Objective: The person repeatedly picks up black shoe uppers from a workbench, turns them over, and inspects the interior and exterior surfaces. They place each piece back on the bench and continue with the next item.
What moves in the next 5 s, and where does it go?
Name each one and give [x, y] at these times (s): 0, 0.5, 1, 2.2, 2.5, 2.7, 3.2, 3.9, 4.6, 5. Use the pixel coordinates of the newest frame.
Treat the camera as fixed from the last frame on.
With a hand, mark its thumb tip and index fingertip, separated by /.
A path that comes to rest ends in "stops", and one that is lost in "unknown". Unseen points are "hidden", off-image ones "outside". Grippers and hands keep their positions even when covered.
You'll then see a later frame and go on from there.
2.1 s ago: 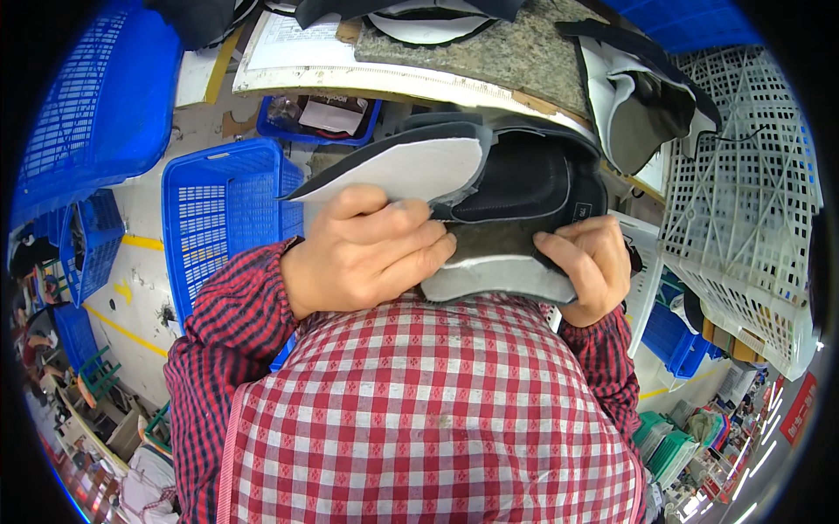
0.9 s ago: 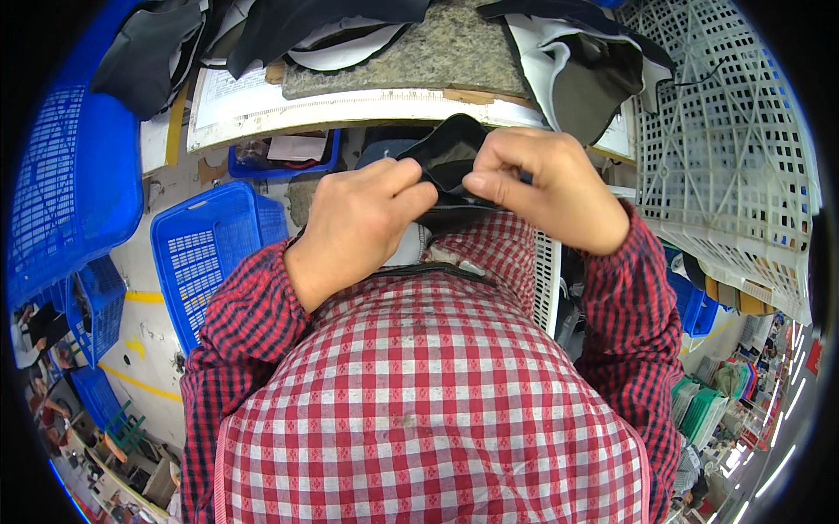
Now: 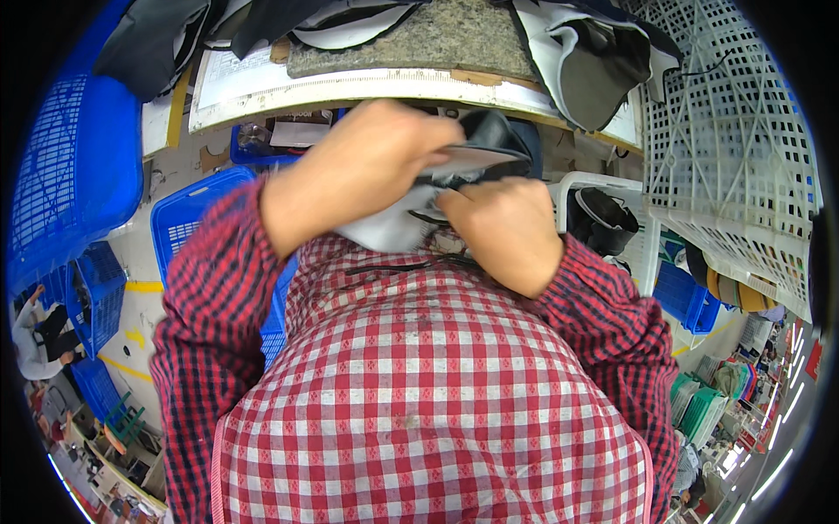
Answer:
black shoe upper with white lining: [452, 177] [415, 183] [425, 161] [418, 181] [418, 181] [419, 181] [422, 179] [434, 204] [438, 199] [446, 198]
left hand: [441, 168]/[450, 153] [390, 235]/[405, 223] [409, 190]/[415, 171] [401, 161]/[408, 158] [404, 163]/[412, 159] [404, 162]/[412, 159] [407, 169]/[410, 159] [439, 206]/[447, 189] [437, 189]/[439, 174] [445, 185]/[453, 157]
right hand: [451, 212]/[452, 209] [434, 188]/[429, 169] [452, 220]/[445, 209] [443, 174]/[451, 154] [438, 170]/[452, 153] [439, 171]/[451, 154] [446, 166]/[458, 140] [481, 190]/[483, 151] [477, 178]/[482, 138] [493, 156]/[506, 148]

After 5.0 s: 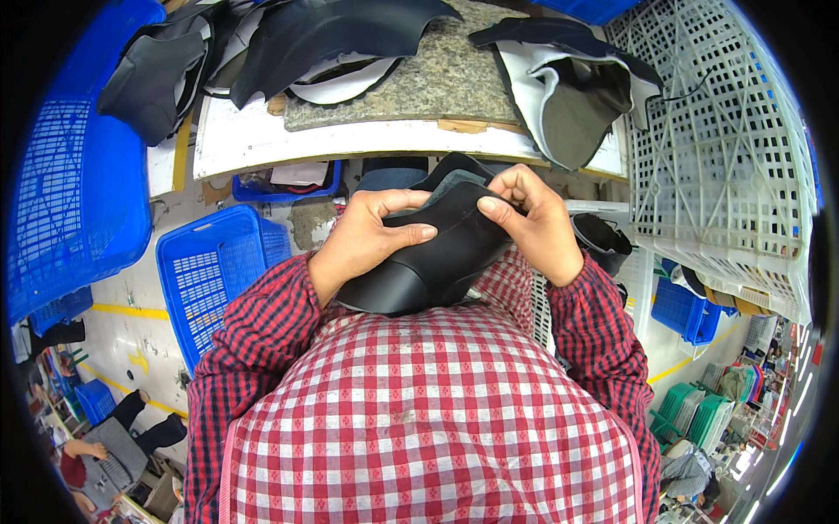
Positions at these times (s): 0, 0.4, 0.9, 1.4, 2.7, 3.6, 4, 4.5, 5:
black shoe upper with white lining: [435, 246] [435, 245] [438, 245] [438, 245] [436, 249] [428, 250] [425, 250] [461, 189] [345, 254]
left hand: [434, 234]/[441, 206] [434, 240]/[448, 198] [434, 245]/[449, 202] [442, 233]/[441, 222] [433, 212]/[437, 200] [441, 227]/[452, 208] [439, 233]/[447, 221] [428, 332]/[442, 307] [330, 268]/[314, 253]
right hand: [477, 206]/[490, 196] [477, 209]/[493, 185] [474, 212]/[474, 201] [475, 211]/[504, 211] [474, 227]/[486, 214] [457, 227]/[469, 216] [464, 235]/[472, 212] [501, 322]/[504, 328] [410, 250]/[413, 207]

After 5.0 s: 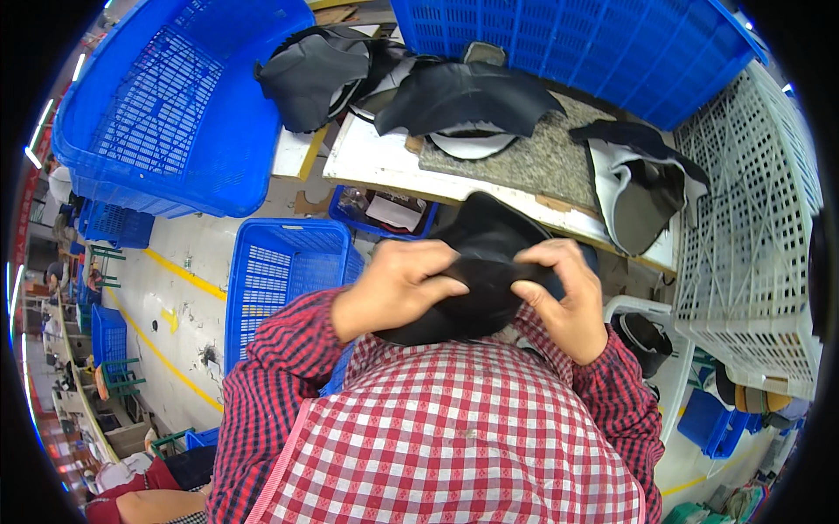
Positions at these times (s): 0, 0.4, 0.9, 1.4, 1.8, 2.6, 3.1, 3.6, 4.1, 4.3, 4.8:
black shoe upper with white lining: [472, 275] [210, 88] [226, 68] [241, 51] stops
black shoe upper with white lining: [312, 79] [312, 79] [286, 24] [526, 140] [531, 154] [568, 153] [541, 175] [523, 195] [532, 187] [531, 187] [564, 138]
left hand: [457, 283]/[448, 268] [216, 57]/[191, 37] [248, 97]/[246, 78] [465, 173]/[487, 167] [460, 190]/[494, 177] [501, 174]/[525, 162] [473, 209]/[503, 195] [478, 256]/[494, 227] [485, 253]/[504, 226] [488, 255]/[502, 226] [560, 119]/[580, 64]
right hand: [520, 285]/[532, 254] [503, 259]/[502, 245] [529, 234]/[526, 227] [546, 215]/[559, 200] [629, 154]/[630, 170] [671, 197]/[657, 146] [561, 219]/[558, 206] [561, 244]/[558, 234] [563, 233]/[565, 228] [563, 242]/[565, 237] [592, 178]/[595, 164]

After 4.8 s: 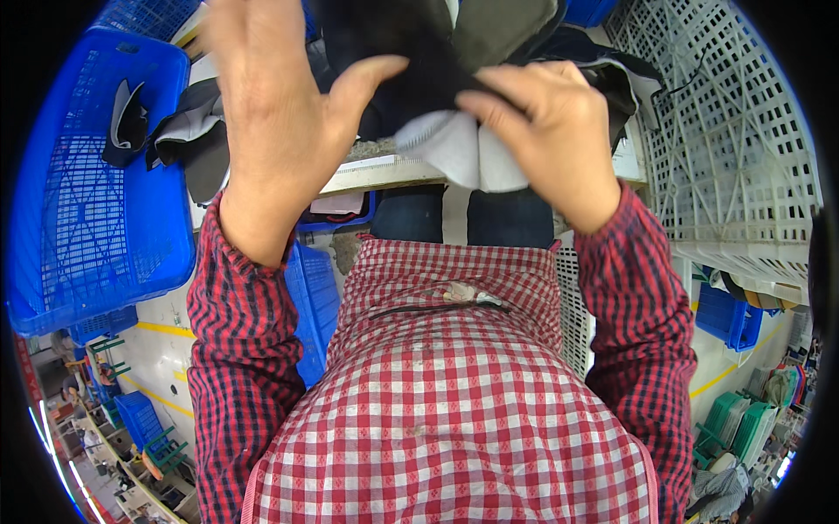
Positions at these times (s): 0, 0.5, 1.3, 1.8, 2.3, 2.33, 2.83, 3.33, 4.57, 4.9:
black shoe upper with white lining: [439, 72] [437, 87] [497, 148] [490, 224] [492, 227] [493, 226] [488, 242] [494, 243] [474, 261] [477, 257]
left hand: [385, 62]/outside [397, 119]/[420, 115] [281, 144]/[307, 133] [438, 262]/[447, 233] [458, 255]/[466, 240] [462, 257]/[469, 245] [472, 257]/[483, 247] [469, 260]/[479, 248] [437, 239]/[449, 235] [454, 231]/[463, 232]
right hand: [478, 108]/[477, 89] [482, 91]/[475, 83] [538, 228]/[544, 219] [506, 273]/[513, 269] [492, 273]/[496, 270] [492, 272]/[496, 268] [502, 259]/[514, 259] [499, 258]/[510, 259] [500, 272]/[495, 248] [489, 271]/[491, 255]

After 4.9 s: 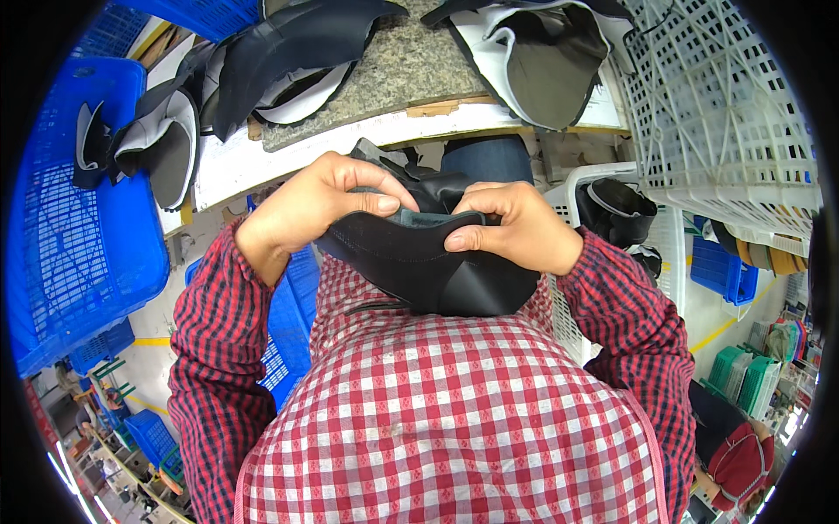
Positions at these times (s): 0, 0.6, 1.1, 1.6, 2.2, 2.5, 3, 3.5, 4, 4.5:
black shoe upper with white lining: [430, 236] [435, 242] [435, 241] [421, 238] [420, 240] [424, 241] [416, 242] [410, 250] [404, 251] [415, 245]
left hand: [397, 210]/[411, 209] [402, 218]/[418, 203] [413, 229]/[422, 221] [391, 218]/[403, 214] [383, 218]/[403, 209] [384, 228]/[399, 217] [374, 244]/[357, 200] [379, 251]/[353, 209] [377, 238]/[369, 218] [367, 235]/[360, 228]
right hand: [446, 250]/[448, 232] [444, 246]/[449, 230] [443, 245]/[441, 227] [432, 248]/[438, 239] [424, 248]/[423, 233] [422, 253]/[418, 235] [410, 246]/[415, 217] [394, 250]/[412, 219] [394, 252]/[404, 223] [419, 263]/[429, 234]

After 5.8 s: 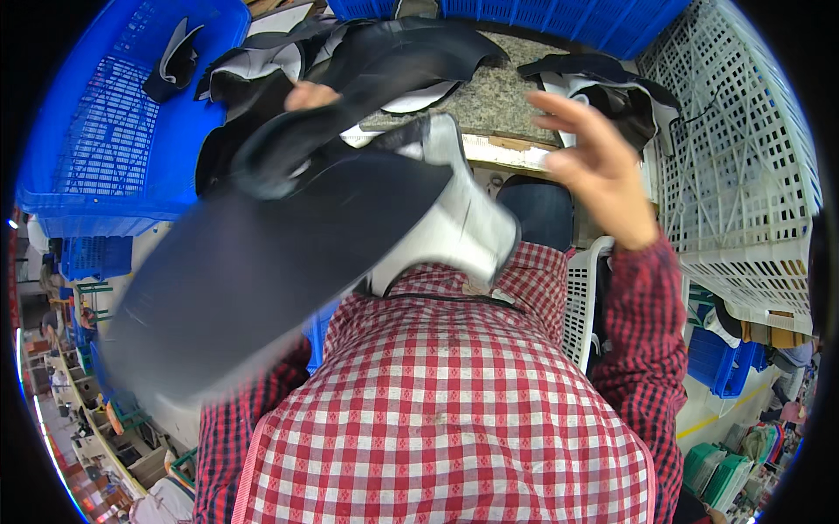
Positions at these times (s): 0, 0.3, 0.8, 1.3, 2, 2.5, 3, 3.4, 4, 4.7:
black shoe upper with white lining: [328, 229] [398, 236] [479, 224] [431, 221] [431, 203] [449, 216] [461, 220] [472, 215] [481, 211] [474, 230]
left hand: [316, 100]/[329, 119] [359, 155]/[374, 148] [438, 261]/[449, 218] [391, 174]/[385, 168] [415, 232]/[428, 217] [420, 255]/[422, 250] [446, 275]/[455, 257] [476, 250]/[501, 199] [456, 224]/[457, 204] [458, 269]/[475, 254]
right hand: [534, 160]/[529, 100] [488, 231]/[485, 200] [532, 215]/[527, 199] [513, 230]/[511, 203] [516, 239]/[524, 224] [513, 274]/[509, 244] [512, 270]/[519, 255] [512, 253]/[505, 245] [494, 245]/[490, 228] [505, 223]/[503, 214]

